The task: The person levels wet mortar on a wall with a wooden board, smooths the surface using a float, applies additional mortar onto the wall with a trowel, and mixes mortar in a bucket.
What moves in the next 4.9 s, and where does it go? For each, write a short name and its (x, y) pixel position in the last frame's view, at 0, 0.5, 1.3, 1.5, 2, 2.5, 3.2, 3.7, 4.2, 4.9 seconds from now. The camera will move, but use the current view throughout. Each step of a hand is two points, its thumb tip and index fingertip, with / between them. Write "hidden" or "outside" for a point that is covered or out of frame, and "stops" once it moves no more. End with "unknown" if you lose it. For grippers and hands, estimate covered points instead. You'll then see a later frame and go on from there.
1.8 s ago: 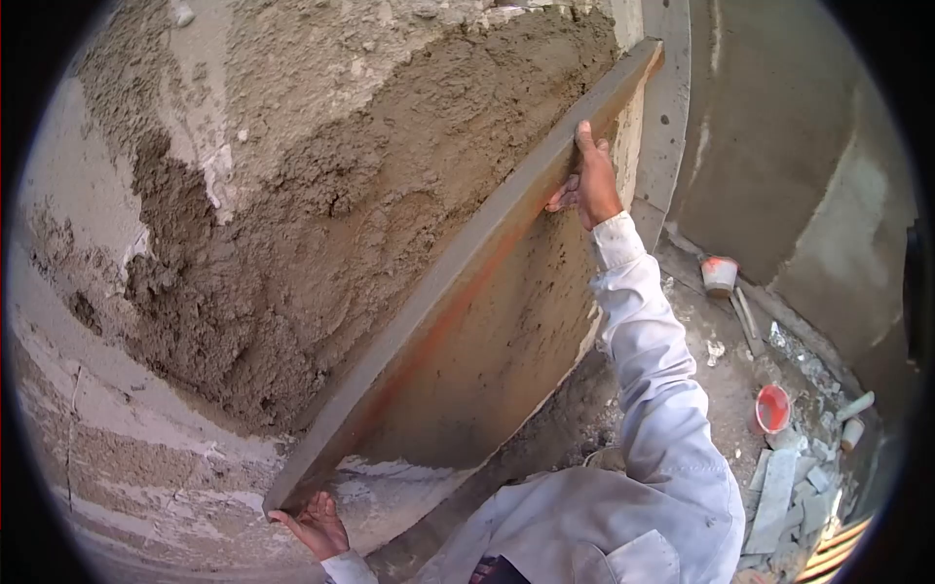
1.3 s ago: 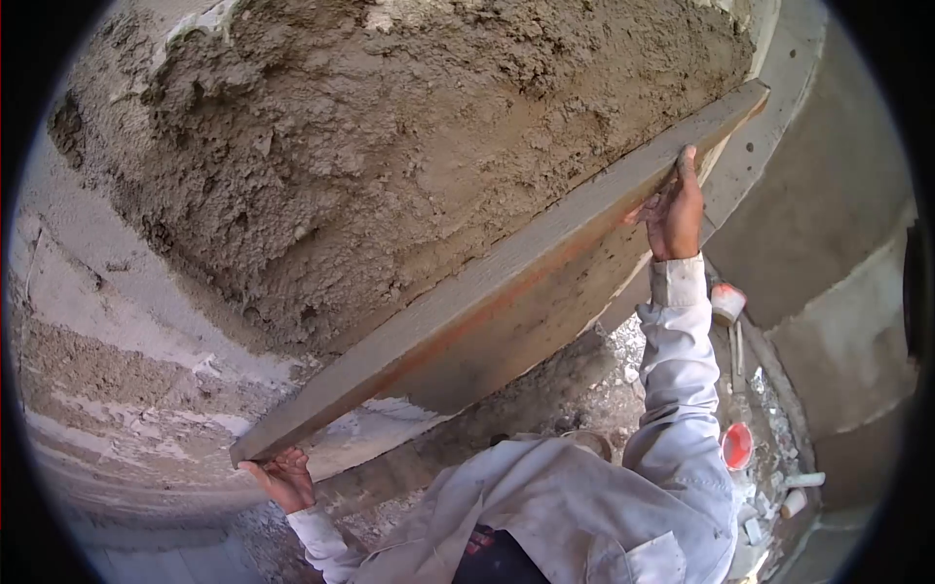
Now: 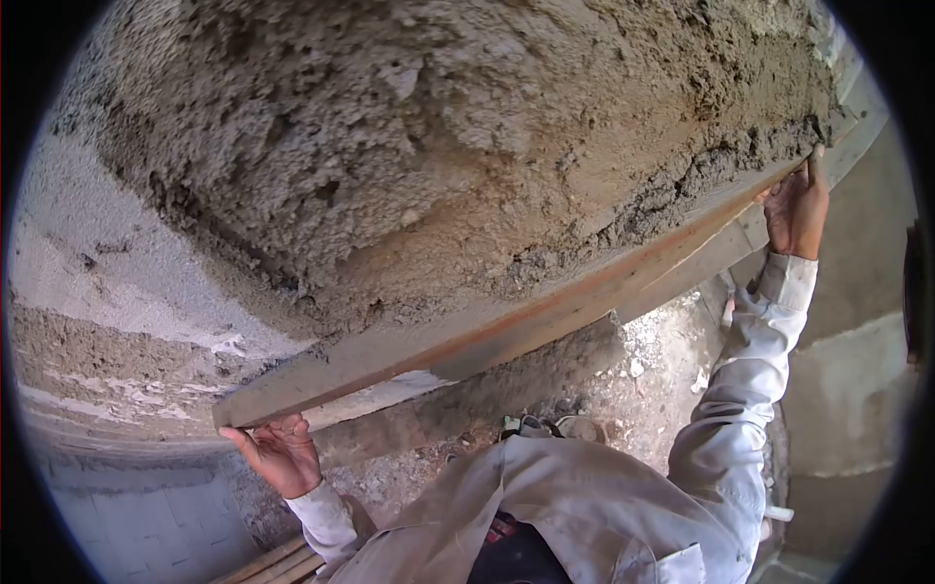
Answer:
long wooden screed board: (541, 299) (527, 289) (457, 275) (438, 249) (423, 208) (406, 122) (359, 351) (272, 495) (366, 459) (346, 474)
left hand: (224, 431)/(246, 396) (191, 437)/(208, 399) (143, 438)/(162, 402) (129, 437)/(161, 394) (110, 442)/(131, 400) (74, 443)/(97, 397) (130, 504)/(136, 465) unknown
right hand: (814, 147)/(778, 139) (817, 140)/(779, 130) (833, 119)/(798, 112) (843, 100)/(808, 94) (860, 106)/(808, 98) unknown

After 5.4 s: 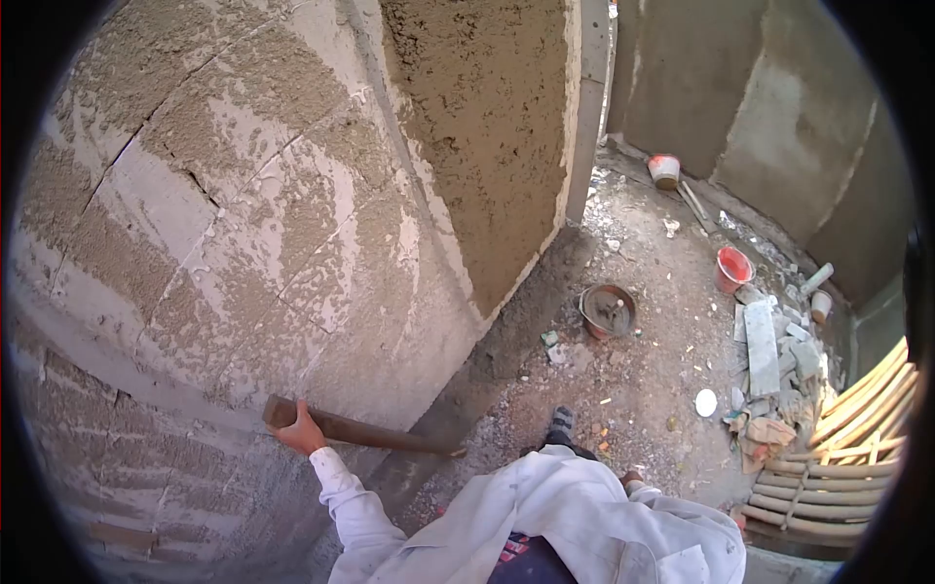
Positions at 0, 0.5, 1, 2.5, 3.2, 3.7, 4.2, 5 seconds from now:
long wooden screed board: (373, 435) (368, 435) (389, 449) stops
long plastering float: (697, 207) (697, 207) (697, 207) (697, 207) (697, 207) (697, 207) (696, 209) (717, 202)
left hand: (299, 401)/(274, 411) (358, 429)/(340, 446) (520, 412)/(511, 401) (665, 186)/(658, 185) (659, 161)/(655, 164) (677, 171)/(674, 176) (692, 194)/(692, 198) (695, 192)/(693, 195)
right hand: (617, 485)/(626, 479) (632, 424)/(636, 426) (636, 487)/(635, 489) (736, 254)/(736, 260) (722, 163)/(722, 166) (693, 179)/(693, 181) (695, 211)/(693, 212) (718, 205)/(718, 206)

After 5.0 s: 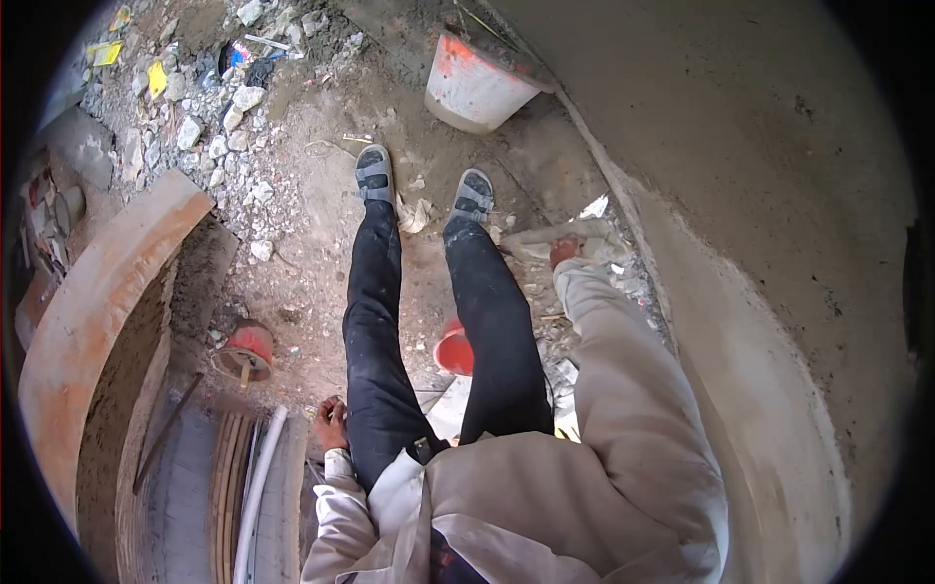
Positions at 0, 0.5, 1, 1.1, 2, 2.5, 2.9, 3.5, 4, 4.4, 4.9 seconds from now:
long plastering float: (562, 238) (583, 364) (398, 508) (420, 536) (756, 405) (703, 287) (584, 311) outside hidden hidden (107, 521)
left hand: (338, 403)/(336, 398) (328, 471)/(323, 462) (354, 470)/(353, 467) (352, 481)/(348, 478) (393, 489)/(389, 478) (385, 501)/(380, 492) (400, 509)/(397, 501) (400, 475)/(400, 472) (388, 476)/(388, 474) (363, 515)/(365, 512) (345, 510)/(346, 506)
right hand: (555, 249)/(559, 243) (584, 382)/(596, 374) (429, 515)/(434, 490) (452, 539)/(446, 521) (749, 418)/(755, 390) (701, 298)/(695, 269) (578, 317)/(582, 301) outside/(245, 582) unknown

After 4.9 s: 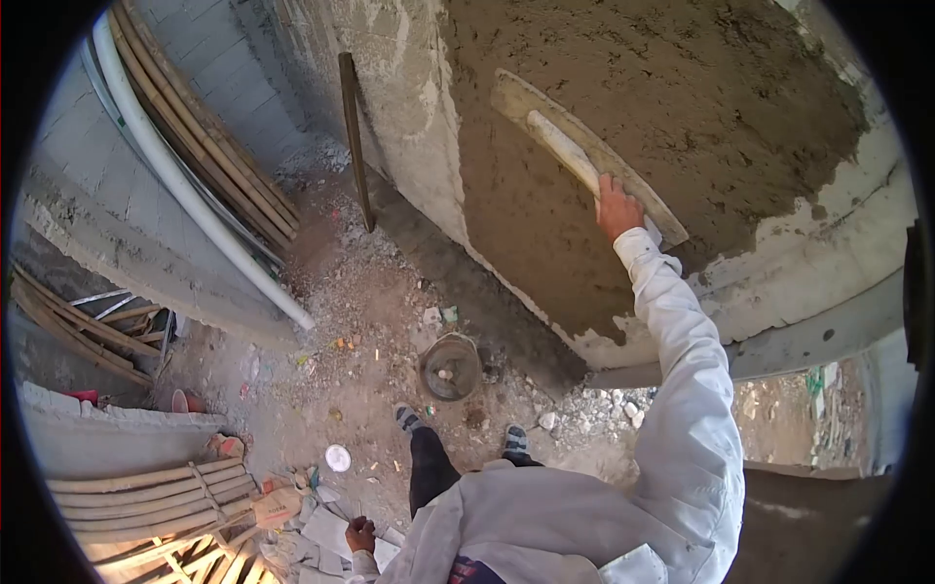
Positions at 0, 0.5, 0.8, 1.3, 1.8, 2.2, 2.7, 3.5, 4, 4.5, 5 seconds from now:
long plastering float: (584, 164) (475, 123) (418, 11) outside (474, 84) outside (531, 101) hidden hidden (404, 209) (369, 284)
left hand: (368, 522)/(363, 518) (255, 477)/(250, 473) (210, 299)/(209, 295) (252, 250)/(251, 246) (266, 201)/(268, 197) (327, 49)/(332, 44) outside unknown
right hand: (601, 200)/(607, 182) (461, 177)/(483, 162) (374, 55)/(402, 48) outside (433, 77)/(437, 77) outside/(483, 4) (472, 84)/(486, 95) unknown

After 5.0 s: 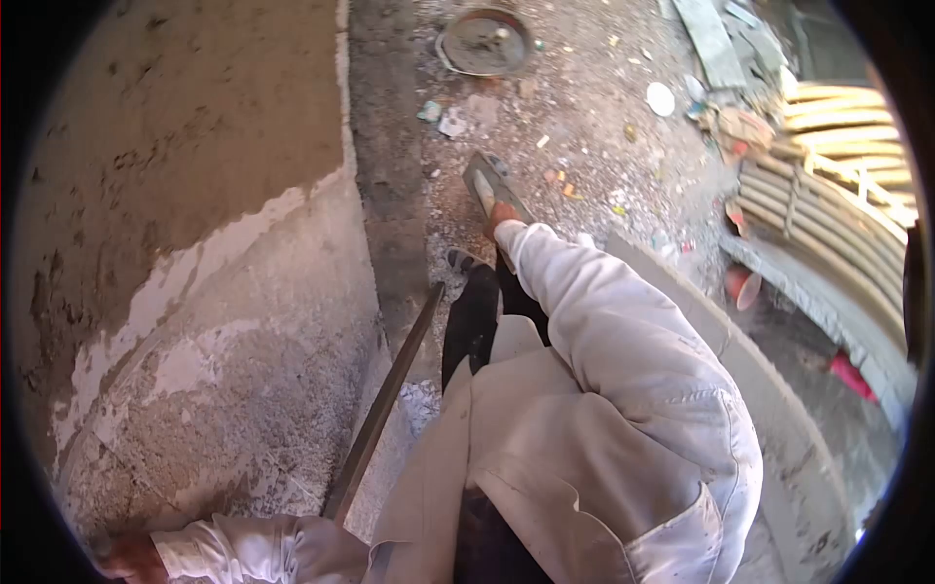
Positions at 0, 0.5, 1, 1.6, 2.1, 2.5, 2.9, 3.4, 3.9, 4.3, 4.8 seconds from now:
long plastering float: (497, 201) (581, 255) (596, 277) (624, 252) (620, 253) (620, 253) (620, 253) hidden hidden hidden hidden
right hand: (489, 225)/(497, 213) (583, 280)/(588, 268) (602, 287)/(602, 281) (632, 256)/(632, 255) (634, 311)/(636, 301) (591, 323)/(593, 315) (583, 166)/(577, 157) (491, 47)/(495, 45) (487, 20)/(494, 21) (509, 46)/(517, 43) (493, 60)/(503, 57)

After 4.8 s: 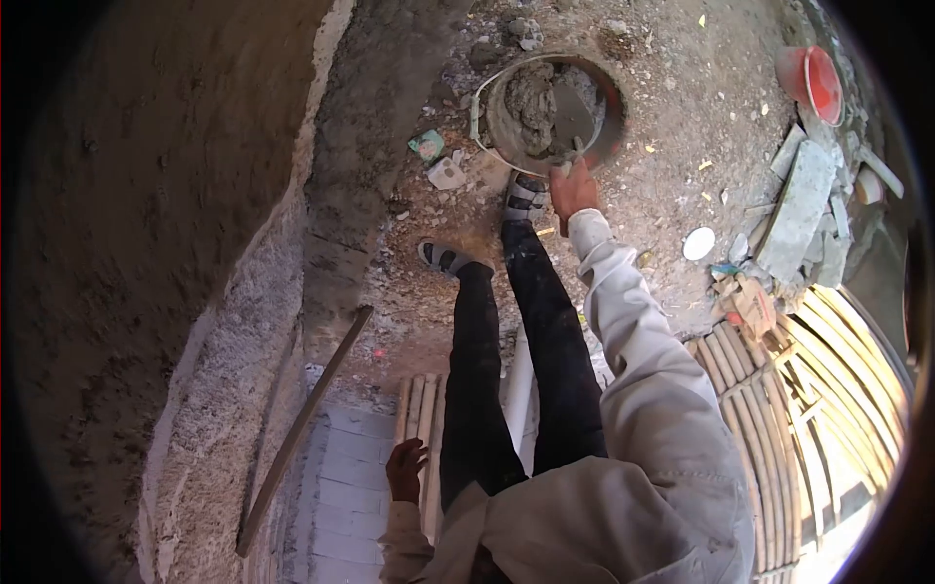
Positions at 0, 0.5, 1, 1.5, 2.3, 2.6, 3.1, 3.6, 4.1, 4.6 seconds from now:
wooden-handled trowel: (576, 137) (597, 142) (567, 145) hidden hidden hidden (565, 204) (561, 138) (573, 154) hidden
left hand: (418, 450)/(415, 442) (444, 470)/(444, 463) (428, 473)/(426, 463) (363, 474)/(355, 457) (295, 482)/(294, 462) (343, 491)/(342, 477) (435, 507)/(431, 495) (431, 460)/(429, 452) (402, 486)/(398, 474) (322, 467)/(319, 457)
right hand: (549, 165)/(566, 158) (582, 158)/(597, 165) (570, 166)/(573, 177) unknown

